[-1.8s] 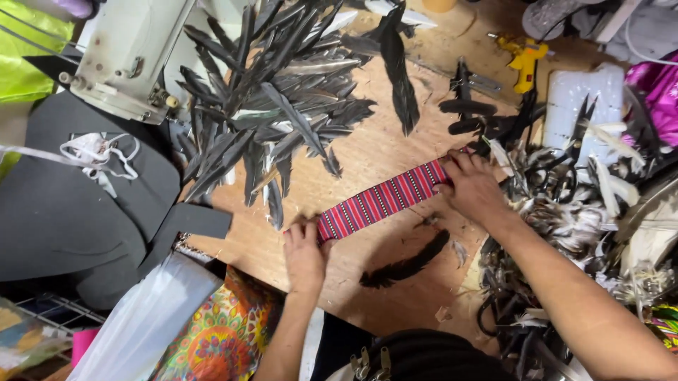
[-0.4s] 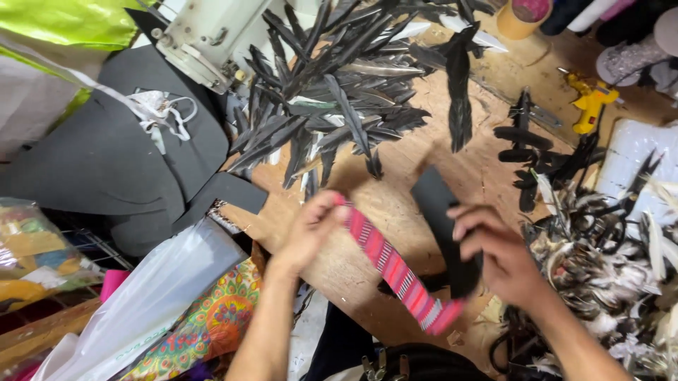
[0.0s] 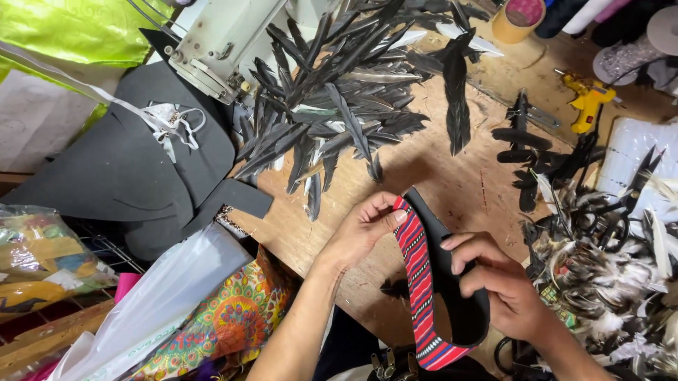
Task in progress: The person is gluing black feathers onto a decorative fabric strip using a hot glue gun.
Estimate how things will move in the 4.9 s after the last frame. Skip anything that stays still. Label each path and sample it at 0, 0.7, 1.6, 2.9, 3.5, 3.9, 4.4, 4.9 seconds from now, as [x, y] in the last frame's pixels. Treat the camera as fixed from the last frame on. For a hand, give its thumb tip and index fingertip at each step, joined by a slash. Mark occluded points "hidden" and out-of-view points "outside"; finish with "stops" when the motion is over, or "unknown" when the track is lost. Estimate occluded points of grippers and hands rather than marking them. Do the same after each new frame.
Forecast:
red striped fabric strip: [422, 296] [410, 225] [398, 241] [406, 217] stops
black foam strip: [456, 277] [420, 202] hidden hidden hidden hidden hidden hidden
yellow hot glue gun: [589, 101] [589, 101] [589, 101] [589, 101] [508, 160] [445, 207] [420, 208] [413, 203]
left hand: [403, 214]/[405, 211] [356, 181]/[354, 175] [356, 202]/[360, 199] [395, 238]/[395, 213] [382, 244]/[395, 216] [385, 247]/[397, 218] [390, 241]/[400, 220] [391, 242]/[400, 221]
right hand: [462, 286]/[463, 296] [457, 255]/[469, 257] [449, 276]/[438, 258] [578, 152]/[577, 145] [604, 148]/[613, 140] [452, 219]/[451, 211] [422, 220]/[438, 218] [416, 217]/[433, 217]

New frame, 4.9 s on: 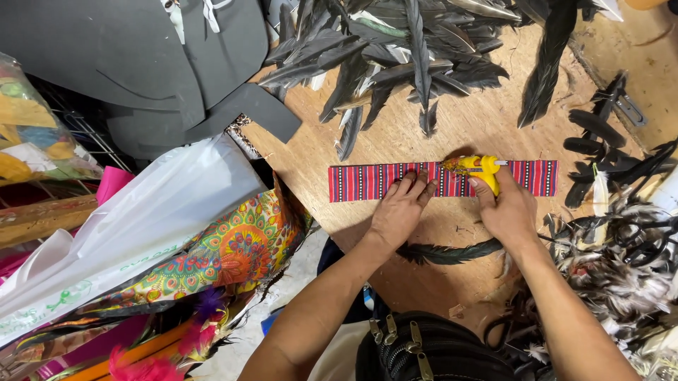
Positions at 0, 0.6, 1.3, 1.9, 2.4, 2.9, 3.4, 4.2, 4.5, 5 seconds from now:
yellow hot glue gun: [478, 169] [481, 169] [522, 195] [557, 217] [550, 221] [548, 219] [547, 219] [538, 222] [531, 220] [498, 178]
narrow black feather: [421, 66] [421, 66] [415, 61] [419, 95] [436, 98] [439, 98] [438, 97] [436, 99] [438, 98] [445, 96]
left hand: [417, 203]/[435, 183] [418, 204]/[433, 185] [431, 119]/[410, 115] [437, 144]/[429, 142] [433, 147]/[427, 145] [437, 147]/[433, 142] [429, 164]/[426, 145] [433, 167]/[434, 145] [436, 160]/[434, 142] [473, 128]/[464, 139]
right hand: [465, 184]/[480, 189] [470, 186]/[482, 189] [521, 200]/[509, 209] [552, 222]/[536, 230] [543, 224]/[527, 232] [535, 228]/[529, 230] [535, 228]/[526, 229] [527, 221]/[516, 231] [518, 220]/[510, 225] [478, 191]/[487, 196]

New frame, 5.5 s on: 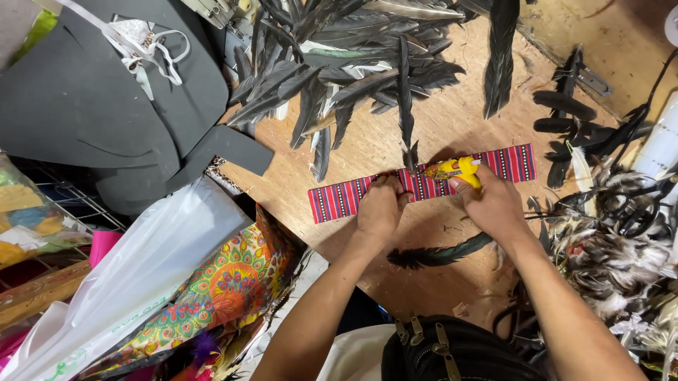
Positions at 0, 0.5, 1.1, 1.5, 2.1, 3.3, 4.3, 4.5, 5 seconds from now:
yellow hot glue gun: [456, 171] [452, 165] [466, 174] [528, 222] [536, 219] hidden [538, 220] stops
broad black feather: [499, 59] [499, 59] [499, 59] [499, 59] [497, 59] [428, 93] [412, 100] stops
left hand: [411, 198]/[400, 197] [410, 198]/[398, 196] [412, 193]/[402, 193] [484, 90]/[462, 103] [484, 131]/[484, 121] [405, 213]/[418, 193] [420, 207]/[421, 175] stops
right hand: [444, 188]/[455, 186] [443, 182]/[456, 178] [461, 184]/[472, 181] [533, 224]/[525, 233] [566, 215]/[556, 214] [412, 151]/[418, 149] [417, 151]/[423, 147] stops

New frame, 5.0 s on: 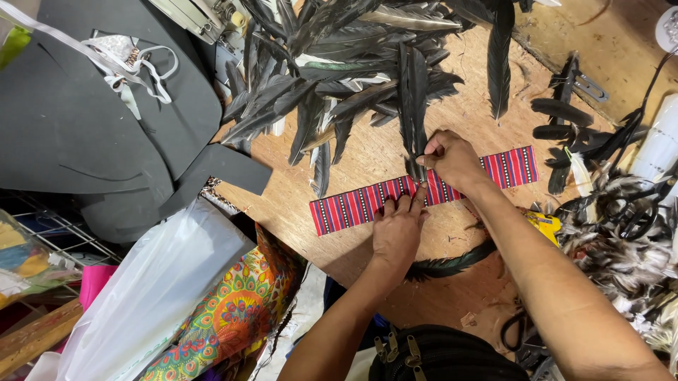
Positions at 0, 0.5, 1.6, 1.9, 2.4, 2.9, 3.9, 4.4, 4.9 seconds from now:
yellow hot glue gun: [545, 224] [545, 224] [545, 224] [545, 224] [515, 221] [454, 181] [452, 183] [446, 178] [462, 180]
curved black feather: [499, 60] [499, 60] [428, 181] [362, 177] [375, 149] [377, 150] [362, 160] [363, 142] [386, 127]
left hand: [426, 216]/[425, 184] [426, 216]/[425, 185] [464, 212]/[451, 213] [395, 215]/[393, 201] [391, 184]/[396, 182] [388, 183]/[394, 184] [386, 189]/[388, 186] [383, 168]/[386, 171] [402, 159]/[398, 168]
right hand: [419, 164]/[426, 157] [419, 161]/[427, 156] [441, 236]/[450, 236] [550, 244]/[578, 246] [513, 234]/[507, 229] [448, 200]/[459, 199] [448, 200]/[462, 196] [440, 202]/[453, 199] [457, 201]/[465, 197]

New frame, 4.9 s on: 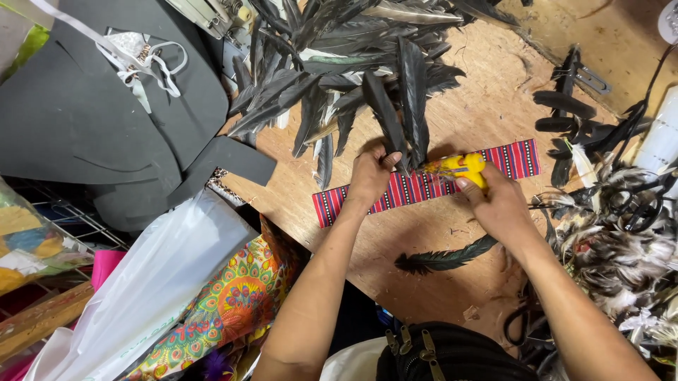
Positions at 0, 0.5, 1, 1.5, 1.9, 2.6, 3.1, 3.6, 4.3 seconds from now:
yellow hot glue gun: [461, 168] [499, 181] [509, 181] [512, 186] [508, 186] [508, 189] [530, 194] [565, 217] [618, 251]
left hand: [402, 150]/[399, 159] [403, 150]/[401, 154] [408, 155]/[395, 147] [405, 158]/[394, 149] [403, 159]/[394, 160] [405, 163]/[391, 155] [404, 163]/[391, 152] [513, 212]/[508, 194] [531, 298]/[528, 291]
right hand: [456, 189]/[464, 185] [496, 195]/[496, 189] [504, 195]/[503, 189] [505, 199]/[505, 197] [501, 195]/[505, 200] [500, 197]/[504, 203] [523, 202]/[518, 206] [556, 222]/[548, 230] [603, 252]/[582, 264]

